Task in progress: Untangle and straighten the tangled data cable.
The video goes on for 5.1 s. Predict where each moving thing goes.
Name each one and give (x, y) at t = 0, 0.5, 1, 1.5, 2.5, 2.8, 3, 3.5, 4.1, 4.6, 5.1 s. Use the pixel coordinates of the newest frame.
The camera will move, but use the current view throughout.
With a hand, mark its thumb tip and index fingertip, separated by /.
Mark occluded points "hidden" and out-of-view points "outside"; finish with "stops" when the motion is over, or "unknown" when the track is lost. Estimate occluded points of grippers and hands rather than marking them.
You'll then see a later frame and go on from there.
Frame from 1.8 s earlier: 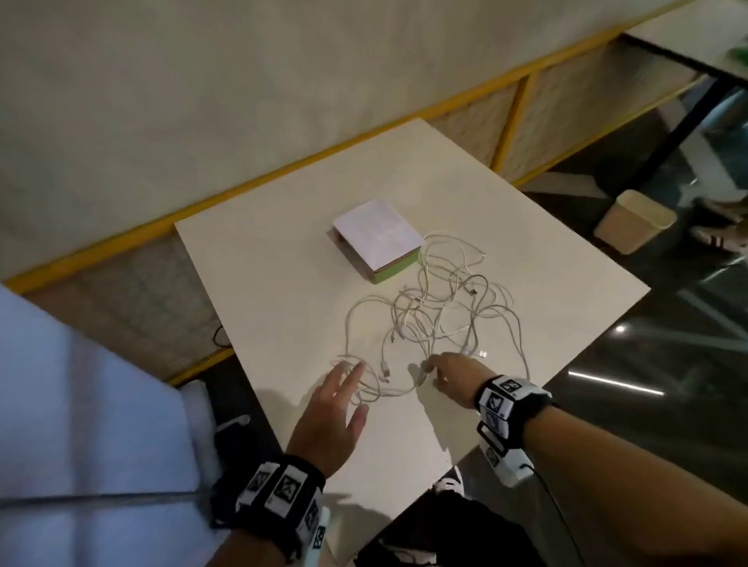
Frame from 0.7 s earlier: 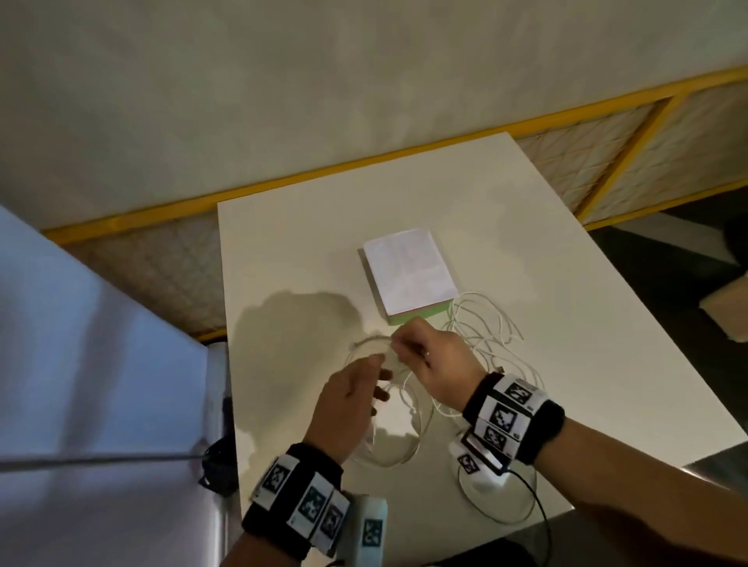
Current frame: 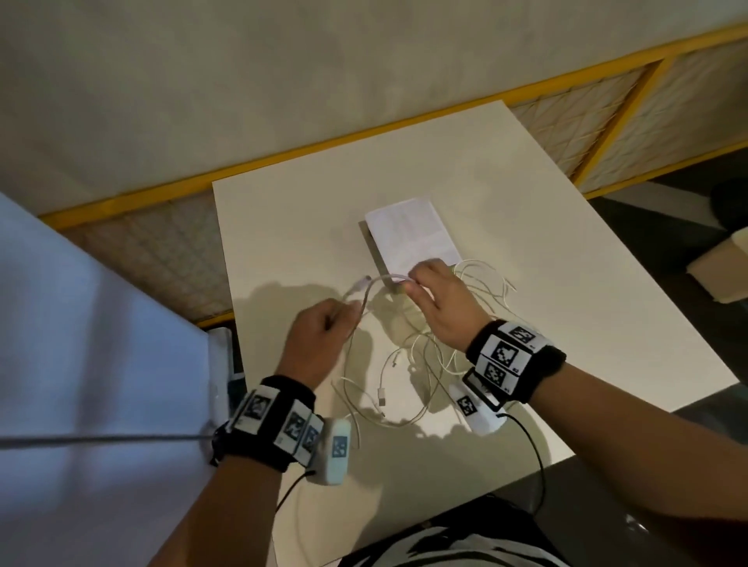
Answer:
bunch of white data cables: (418, 351) (423, 348) (412, 352) (404, 358) (429, 355) (432, 360) (433, 360) (428, 354) (426, 347) (421, 361) (432, 362)
left hand: (353, 300)/(358, 323) (301, 277)/(322, 286) (355, 291)/(361, 319) (379, 307)/(383, 337) (231, 345)/(252, 371) (233, 364)/(239, 393) (231, 365)/(251, 375) (286, 348)/(299, 357) (284, 338)/(307, 350) (411, 307)/(408, 295) (418, 297)/(409, 315)
right hand: (407, 283)/(411, 296) (403, 334)/(406, 340) (407, 297)/(421, 318) (389, 321)/(397, 320) (562, 395)/(570, 397) (553, 397)/(551, 388) (528, 370)/(524, 362) (479, 382)/(485, 384) (459, 366)/(455, 355) (436, 316)/(446, 320) (452, 286)/(440, 296)

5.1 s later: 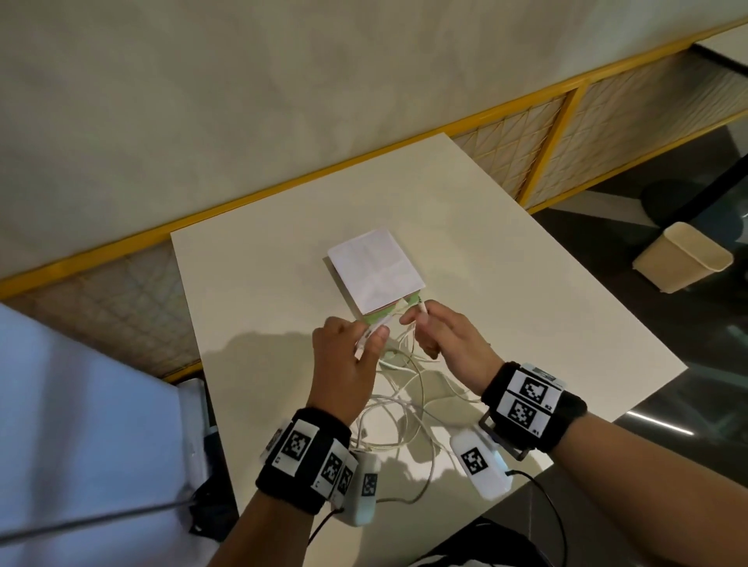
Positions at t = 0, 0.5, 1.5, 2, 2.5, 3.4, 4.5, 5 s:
bunch of white data cables: (403, 392) (397, 403) (379, 390) (374, 382) (376, 360) (365, 397) (379, 380) (374, 383)
left hand: (381, 330)/(377, 347) (364, 327)/(374, 319) (252, 299)/(259, 297) (105, 278)/(104, 284) (190, 232)/(185, 241) (256, 302)/(231, 322) (329, 321)/(312, 350) (346, 346)/(308, 296)
right hand: (412, 315)/(402, 326) (375, 325)/(371, 347) (378, 362)/(405, 367) (410, 346)/(418, 341) (419, 260)/(418, 277) (418, 328)/(407, 319) (418, 336)/(423, 343) (392, 321)/(402, 324)

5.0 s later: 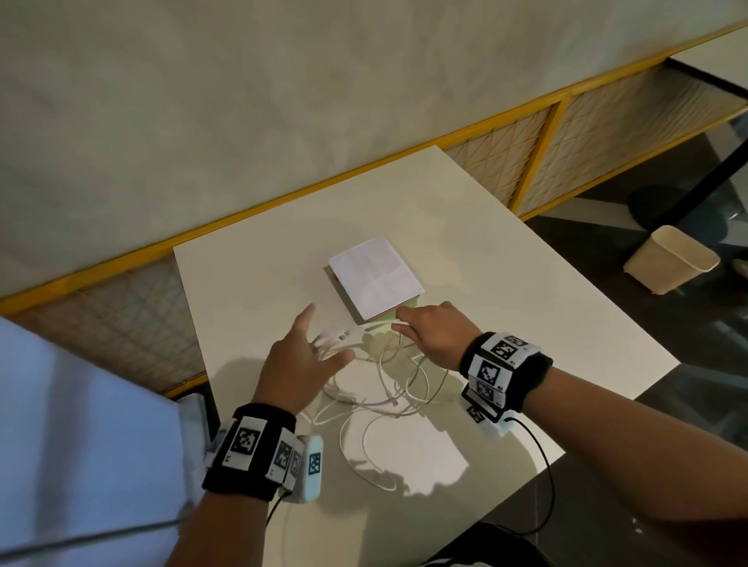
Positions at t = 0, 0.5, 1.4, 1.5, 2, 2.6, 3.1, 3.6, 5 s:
bunch of white data cables: (380, 383) (392, 390) (382, 399) (382, 398) (387, 388) (384, 395) (389, 377) (362, 379) (376, 338)
left hand: (353, 348)/(314, 301) (367, 347)/(348, 369) (347, 358)/(347, 377) (347, 360)/(348, 379) (318, 372)/(319, 392) (341, 366)/(326, 401) (323, 387)/(303, 414) (317, 321)/(281, 360) (381, 326)/(373, 344)
right hand: (395, 323)/(405, 326) (410, 355)/(397, 341) (403, 353)/(397, 351) (405, 348)/(401, 351) (461, 318)/(461, 326) (407, 333)/(396, 336) (477, 289)/(470, 285) (379, 362)/(375, 319) (366, 366)/(365, 366)

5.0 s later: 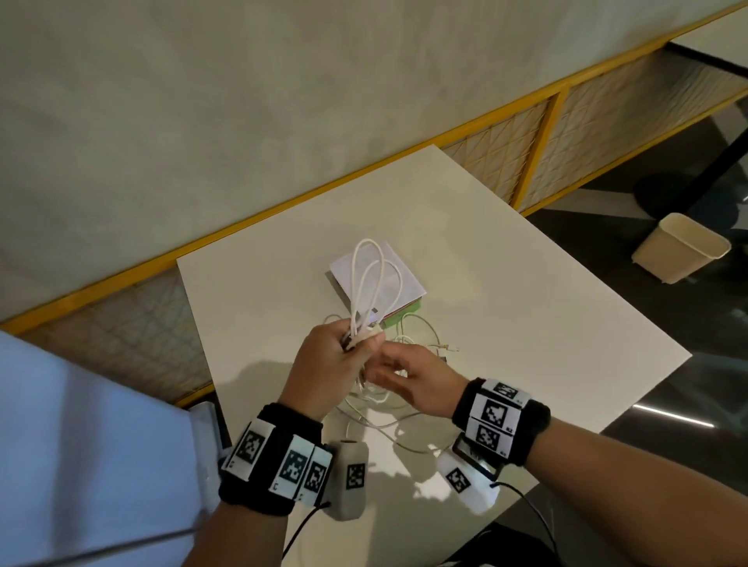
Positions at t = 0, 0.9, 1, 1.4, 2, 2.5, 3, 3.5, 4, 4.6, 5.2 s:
bunch of white data cables: (376, 345) (398, 381) (402, 381) (406, 400) (394, 402) (388, 407) (383, 413) (387, 400) (373, 417) (367, 416) (385, 408)
left hand: (380, 332)/(373, 351) (109, 354)/(137, 376) (116, 377)/(150, 379) (107, 426)/(140, 419) (145, 452)/(178, 448) (163, 443)/(183, 460) (170, 432)/(189, 450) (163, 420)/(179, 438) (268, 354)/(274, 356) (232, 399)/(258, 391) (191, 439)/(216, 438)
right hand: (368, 373)/(366, 373) (530, 294)/(524, 306) (536, 304)/(534, 313) (548, 371)/(561, 378) (462, 339)/(456, 327) (440, 353)/(445, 368) (454, 366)/(451, 365) (485, 299)/(488, 301) (378, 324)/(376, 316) (393, 331)/(392, 329) (474, 347)/(473, 333)

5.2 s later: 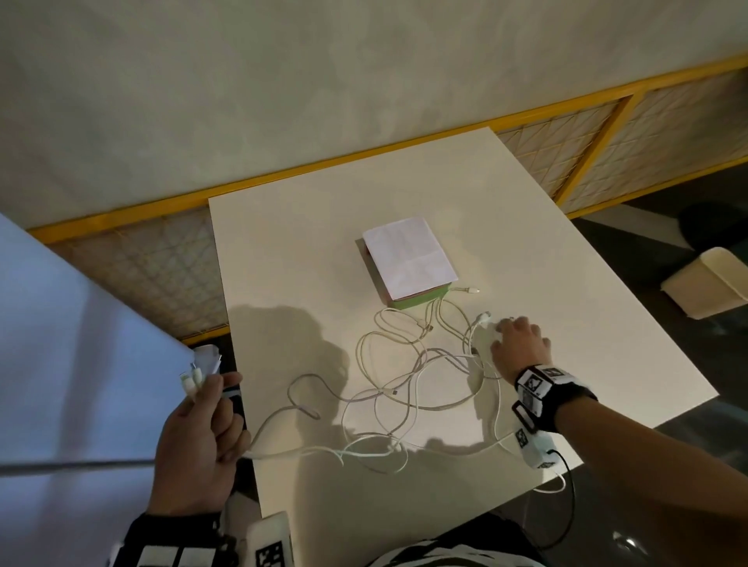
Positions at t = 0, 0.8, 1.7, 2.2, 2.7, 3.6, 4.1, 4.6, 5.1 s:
bunch of white data cables: (403, 386) (414, 380) (400, 391) (403, 381) (401, 385) (396, 369) (409, 370) (390, 391) (375, 404)
left hand: (214, 378)/(238, 382) (239, 361)/(261, 367) (357, 333)/(362, 351) (332, 340)/(348, 349) (322, 336)/(333, 341) (301, 315)/(314, 339) (161, 309)/(176, 333) (283, 300)/(303, 326) (302, 312)/(320, 348)
right hand: (498, 343)/(499, 329) (388, 388)/(389, 383) (380, 315)/(373, 304) (444, 336)/(447, 327) (446, 323)/(449, 324) (369, 398)/(366, 389) (501, 351)/(512, 359) (318, 393)/(303, 304) (331, 339)/(322, 282)

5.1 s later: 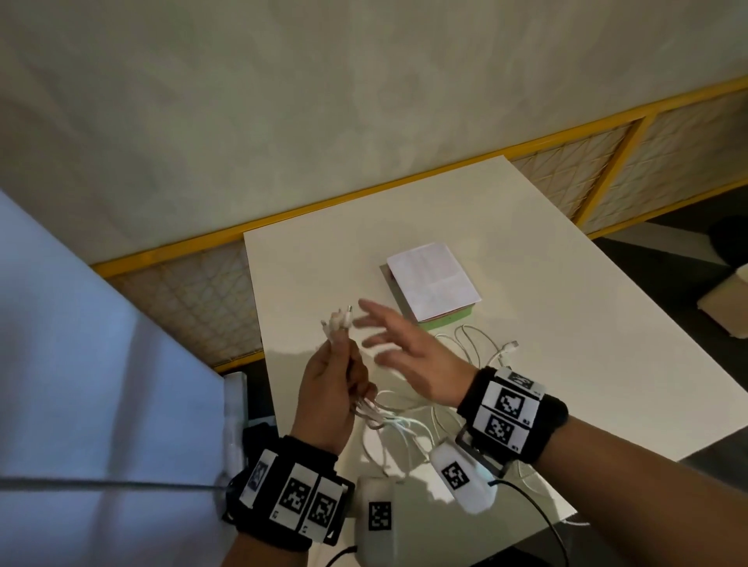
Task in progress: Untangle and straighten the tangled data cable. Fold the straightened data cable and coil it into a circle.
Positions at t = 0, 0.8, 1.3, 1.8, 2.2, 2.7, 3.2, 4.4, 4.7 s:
bunch of white data cables: (409, 415) (412, 407) (412, 411) (422, 410) (398, 407) (375, 398) (411, 399) (447, 374) (450, 376)
left hand: (339, 329)/(356, 363) (298, 315)/(321, 339) (207, 346)/(214, 364) (203, 345)/(217, 359) (244, 330)/(265, 350) (231, 356)/(247, 378) (288, 392)/(294, 404) (339, 385)/(319, 411) (332, 395)/(317, 421)
right hand: (366, 354)/(356, 302) (357, 425)/(352, 407) (437, 412)/(447, 424) (494, 388)/(477, 369) (345, 386)/(332, 327) (356, 407)/(382, 418) (418, 398)/(436, 403) (500, 369)/(521, 383) (499, 366)/(514, 378)

